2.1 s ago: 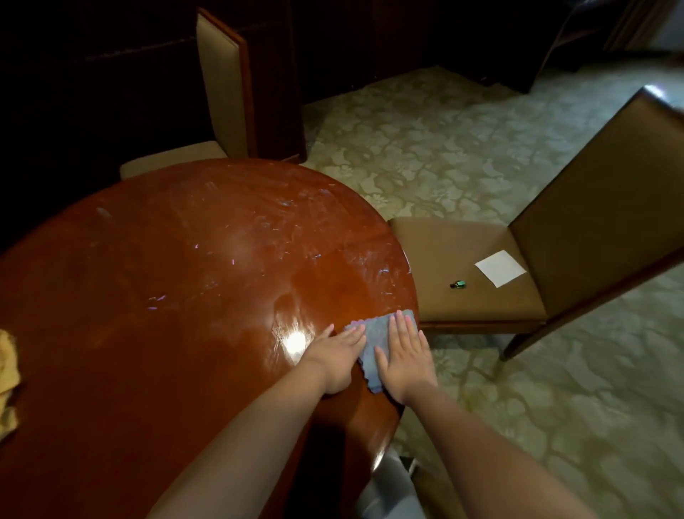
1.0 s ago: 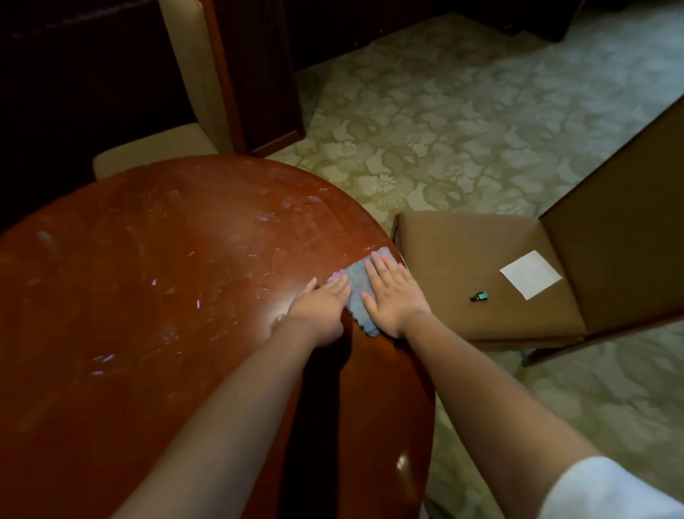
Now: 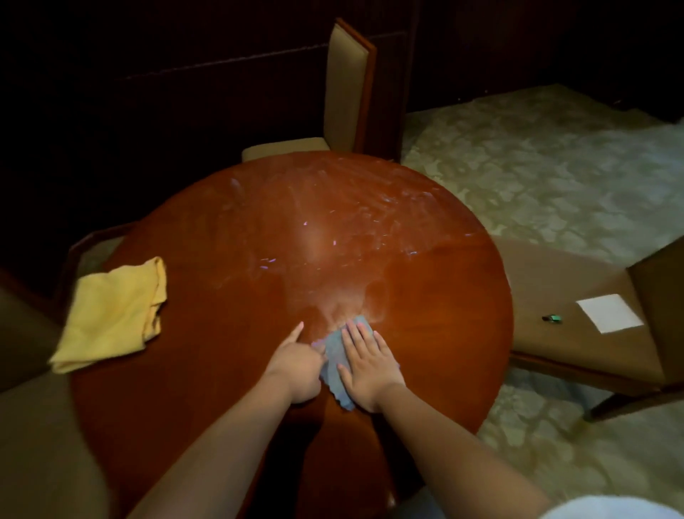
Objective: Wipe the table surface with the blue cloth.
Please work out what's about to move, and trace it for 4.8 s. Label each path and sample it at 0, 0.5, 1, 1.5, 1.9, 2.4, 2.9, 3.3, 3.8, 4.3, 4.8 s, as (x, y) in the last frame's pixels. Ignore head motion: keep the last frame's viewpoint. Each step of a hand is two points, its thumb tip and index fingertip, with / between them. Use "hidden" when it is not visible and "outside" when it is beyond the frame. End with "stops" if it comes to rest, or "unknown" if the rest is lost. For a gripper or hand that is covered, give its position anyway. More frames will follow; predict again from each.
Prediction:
blue cloth: (336, 357) (344, 327) (424, 271) (373, 273) (309, 326) (308, 341) (284, 288) (273, 254) (273, 264) (310, 301) (322, 255)
left hand: (318, 369)/(328, 355) (336, 338)/(336, 315) (414, 277)/(415, 260) (360, 287)/(366, 266) (298, 335)/(300, 313) (302, 349)/(293, 342) (281, 289)/(267, 273) (268, 255)/(260, 237) (270, 270)/(259, 249) (309, 307)/(296, 282) (320, 261)/(308, 241)
right hand: (341, 360)/(345, 322) (351, 326)/(350, 293) (431, 269)/(433, 248) (380, 269)/(377, 248) (313, 328)/(318, 297) (309, 339)/(313, 311) (291, 288)/(291, 267) (275, 256)/(278, 235) (275, 264)/(281, 245) (313, 303)/(322, 282) (325, 255)/(328, 237)

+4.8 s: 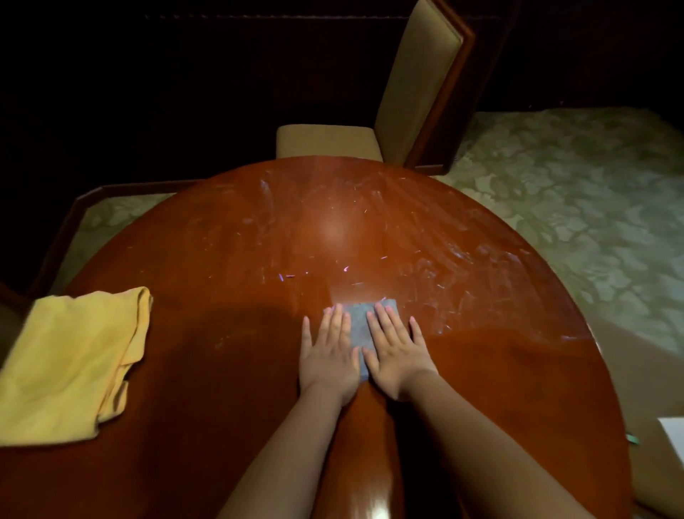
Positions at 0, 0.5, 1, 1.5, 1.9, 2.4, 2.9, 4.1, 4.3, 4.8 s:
blue cloth: (360, 334) (356, 301) (380, 421) (403, 395) (409, 311) (412, 328) (390, 493) outside outside outside
left hand: (355, 340)/(344, 304) (352, 307)/(339, 276) (381, 437)/(365, 384) (399, 396)/(390, 353) (404, 315)/(394, 283) (406, 333)/(395, 300) outside/(367, 474) outside outside outside
right hand: (368, 346)/(372, 305) (360, 306)/(365, 275) (395, 452)/(397, 384) (416, 416)/(420, 363) (414, 318)/(420, 288) (417, 337)/(424, 304) (400, 506)/(414, 460) outside outside outside

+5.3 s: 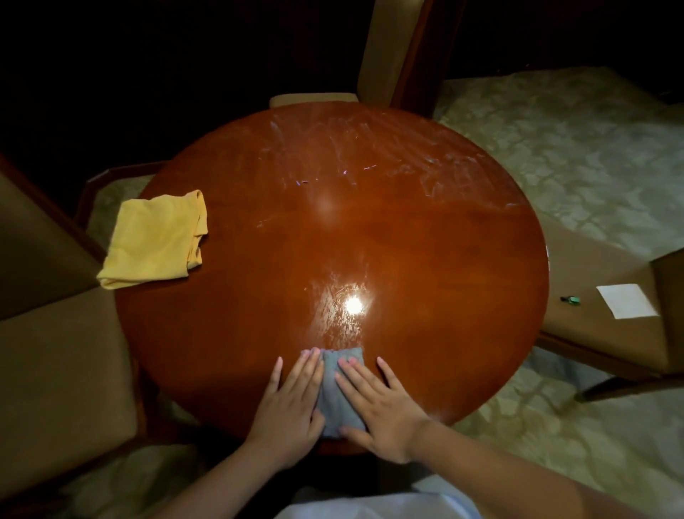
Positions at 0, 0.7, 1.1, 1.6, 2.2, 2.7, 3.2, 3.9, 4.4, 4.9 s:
blue cloth: (332, 391) (346, 388) (357, 388) (392, 401) (364, 396) (424, 368) (460, 302) (477, 235) (471, 239) (476, 234)
left hand: (316, 408)/(317, 360) (331, 405)/(326, 364) (338, 409)/(335, 366) (377, 420)/(372, 373) (349, 418)/(343, 373) (408, 394)/(396, 358) (450, 317)/(433, 297) (479, 236)/(462, 214) (473, 246)/(457, 219) (484, 242)/(461, 215)
right hand: (339, 422)/(342, 363) (354, 414)/(356, 365) (363, 412)/(368, 365) (397, 429)/(396, 377) (373, 425)/(368, 372) (443, 394)/(430, 342) (478, 322)/(470, 284) (491, 252)/(479, 225) (480, 239)/(475, 218) (488, 231)/(480, 236)

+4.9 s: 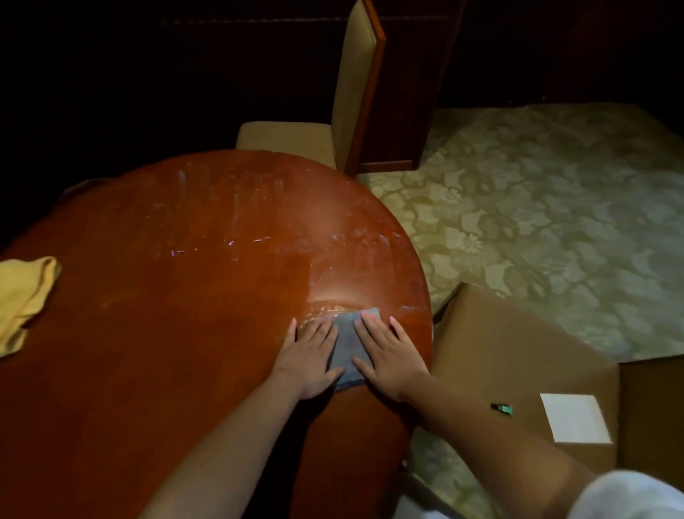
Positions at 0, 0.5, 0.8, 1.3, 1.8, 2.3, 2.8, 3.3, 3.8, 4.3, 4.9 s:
blue cloth: (347, 347) (383, 354) (402, 351) (404, 344) (402, 330) (397, 328) (394, 324) (396, 317) (395, 314) (391, 311) (401, 316)
left hand: (346, 362)/(335, 319) (384, 369)/(366, 328) (404, 368)/(387, 325) (407, 361)/(388, 321) (406, 347)/(387, 308) (404, 345)/(381, 306) (395, 343)/(375, 301) (397, 338)/(376, 297) (394, 336)/(376, 294) (392, 332)/(373, 290) (400, 338)/(384, 293)
right hand: (354, 348)/(364, 341) (395, 362)/(396, 347) (412, 362)/(415, 339) (418, 361)/(417, 339) (409, 336)/(408, 300) (405, 334)/(399, 300) (405, 332)/(395, 295) (413, 323)/(398, 290) (410, 318)/(401, 292) (401, 312)/(395, 279) (418, 319)/(423, 321)

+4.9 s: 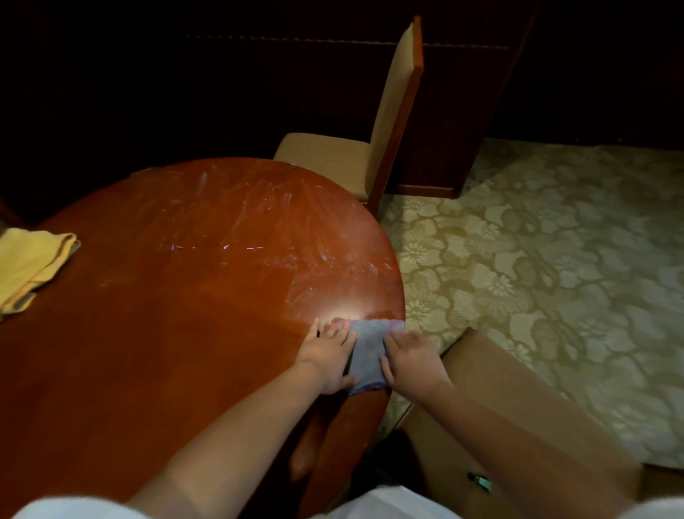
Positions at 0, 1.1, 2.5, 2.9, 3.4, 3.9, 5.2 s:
blue cloth: (368, 353) (333, 355) (310, 312) (349, 340) (352, 302) (367, 277) (330, 362)
left hand: (359, 377)/(356, 326) (328, 382)/(318, 325) (305, 332)/(294, 289) (342, 363)/(333, 313) (352, 324)/(344, 281) (364, 299)/(353, 260) (321, 390)/(323, 336)
right hand: (383, 361)/(392, 363) (339, 370)/(343, 323) (312, 319)/(321, 280) (351, 351)/(362, 308) (351, 311)/(352, 276) (369, 285)/(380, 253) (342, 376)/(348, 344)

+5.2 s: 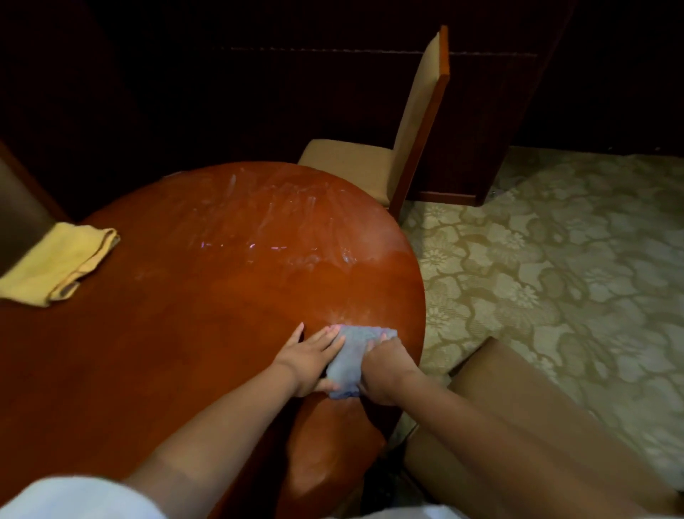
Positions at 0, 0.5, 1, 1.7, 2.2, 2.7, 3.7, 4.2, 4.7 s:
blue cloth: (351, 358) (327, 385) (363, 369) (349, 339) (310, 320) (298, 277) (332, 292) (339, 258) (361, 298)
left hand: (341, 385)/(344, 332) (322, 412)/(328, 355) (356, 394)/(355, 338) (349, 361)/(332, 315) (311, 339)/(295, 297) (301, 292)/(286, 257) (322, 294)/(315, 269) (337, 261)/(328, 239) (353, 302)/(347, 274)
right hand: (362, 372)/(368, 342) (354, 414)/(348, 384) (381, 397)/(389, 382) (360, 348)/(361, 306) (317, 332)/(324, 292) (299, 289)/(309, 258) (349, 291)/(343, 271) (342, 259)/(349, 245) (370, 301)/(373, 281)

